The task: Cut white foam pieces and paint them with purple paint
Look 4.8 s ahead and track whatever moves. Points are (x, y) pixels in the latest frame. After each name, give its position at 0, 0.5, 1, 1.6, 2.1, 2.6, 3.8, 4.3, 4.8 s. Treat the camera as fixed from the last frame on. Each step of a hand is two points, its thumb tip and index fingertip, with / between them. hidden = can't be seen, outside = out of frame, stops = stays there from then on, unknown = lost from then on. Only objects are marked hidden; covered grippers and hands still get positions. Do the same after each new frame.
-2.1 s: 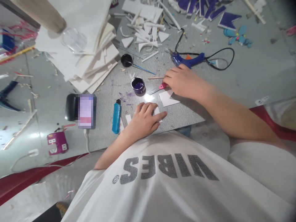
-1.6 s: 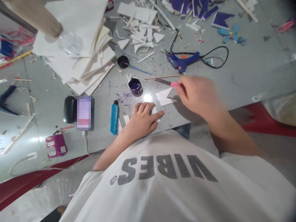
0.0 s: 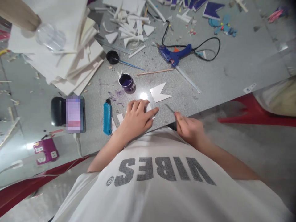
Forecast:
pink-handled craft knife: (175, 114) (172, 114) (181, 92) (171, 97) (171, 98) (171, 99) (155, 80) stops
blue hot glue gun: (173, 55) (173, 55) (173, 55) (173, 55) (173, 55) (173, 55) (177, 56) (178, 52) (190, 45)
white notched foam banner piece: (159, 93) (159, 93) (159, 93) (161, 108) (159, 103) stops
left hand: (149, 116)/(158, 109) (149, 117)/(152, 106) (151, 117)/(152, 106) (151, 117)/(151, 106) (151, 117)/(152, 106) (151, 116)/(156, 107) (156, 117)/(152, 99) (157, 111)/(155, 97) (156, 110)/(154, 97)
right hand: (177, 119)/(172, 112) (174, 112)/(171, 114) (184, 93)/(179, 93) (167, 100)/(172, 101) (170, 99)/(174, 105) (171, 99)/(174, 105) (191, 54)/(180, 44) (185, 55)/(174, 48) (179, 57)/(186, 46)

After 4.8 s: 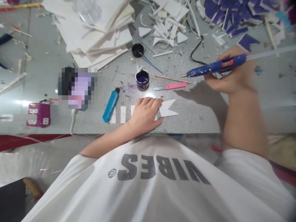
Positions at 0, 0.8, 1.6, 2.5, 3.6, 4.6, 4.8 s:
blue hot glue gun: (215, 67) (189, 96) (186, 98) (185, 98) (184, 99) stops
left hand: (159, 115)/(162, 102) (159, 116)/(162, 103) (160, 116)/(163, 103) (160, 117)/(164, 102) (150, 113)/(157, 102) stops
right hand: (200, 74)/(211, 65) (186, 93)/(184, 88) (181, 94)/(176, 87) (175, 92)/(174, 88) (180, 94)/(173, 87) (177, 94)/(169, 87) (178, 93)/(169, 87)

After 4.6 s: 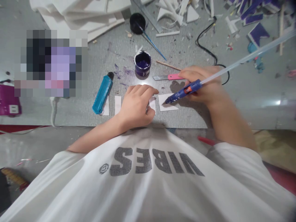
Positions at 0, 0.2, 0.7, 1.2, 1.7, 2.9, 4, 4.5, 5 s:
blue hot glue gun: (183, 92) (184, 92) (187, 91) (187, 92) (186, 92) (190, 92) (212, 65) (196, 64) (194, 65)
left hand: (147, 108)/(158, 95) (148, 108)/(158, 94) (147, 108)/(157, 95) (147, 107)/(158, 95) (147, 108)/(157, 94) (159, 110)/(164, 97) (158, 108)/(163, 92) (104, 94)/(110, 86) (121, 106)/(127, 95)
right hand: (178, 86)/(170, 77) (179, 85)/(171, 77) (177, 87)/(179, 80) (180, 87)/(174, 79) (183, 85)/(172, 78) (178, 89)/(182, 83) (201, 65)/(200, 59) (197, 65)/(193, 55) (198, 59)/(193, 57)

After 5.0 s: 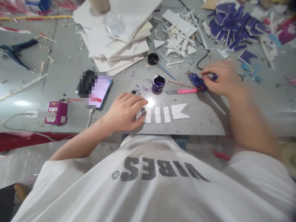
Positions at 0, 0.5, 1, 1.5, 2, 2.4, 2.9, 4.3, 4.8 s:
white notched foam banner piece: (179, 112) (179, 112) (176, 112) (172, 111) stops
left hand: (142, 114)/(147, 105) (160, 123)/(158, 106) (156, 122)/(154, 111) (152, 120)/(151, 109) (154, 121)/(156, 104) (156, 119)/(157, 108) (156, 118)/(155, 108) (168, 130)/(169, 128) (170, 137)/(170, 135)
right hand: (202, 76)/(197, 75) (177, 118)/(174, 105) (177, 116)/(177, 110) (172, 116)/(174, 111) (170, 115)/(171, 110) (170, 114)/(170, 110) (169, 114)/(168, 108) (181, 89)/(181, 93) (184, 88)/(184, 94)

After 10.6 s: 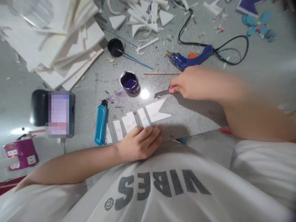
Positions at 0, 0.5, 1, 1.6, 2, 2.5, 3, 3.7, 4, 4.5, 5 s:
pink-handled craft knife: (172, 91) (170, 91) (171, 90) (172, 90) (173, 90) (171, 92) (166, 86) (164, 80) (164, 80) (164, 81) (166, 82)
left hand: (157, 139)/(161, 134) (158, 137)/(160, 134) (158, 137)/(160, 134) (158, 137)/(161, 134) (158, 136)/(161, 133) (157, 136)/(160, 132) (158, 137)/(161, 132) (159, 137)/(161, 133) (159, 138)/(161, 132) (159, 138)/(161, 130) (159, 139)/(160, 127)
right hand: (173, 89)/(175, 94) (171, 89)/(172, 94) (172, 88)/(176, 94) (171, 89)/(176, 93) (168, 90)/(177, 94) (171, 91)/(175, 97) (164, 85)/(166, 88) (169, 92)/(164, 102) (168, 95)/(162, 104) (166, 96)/(168, 105) (160, 69)/(161, 66)

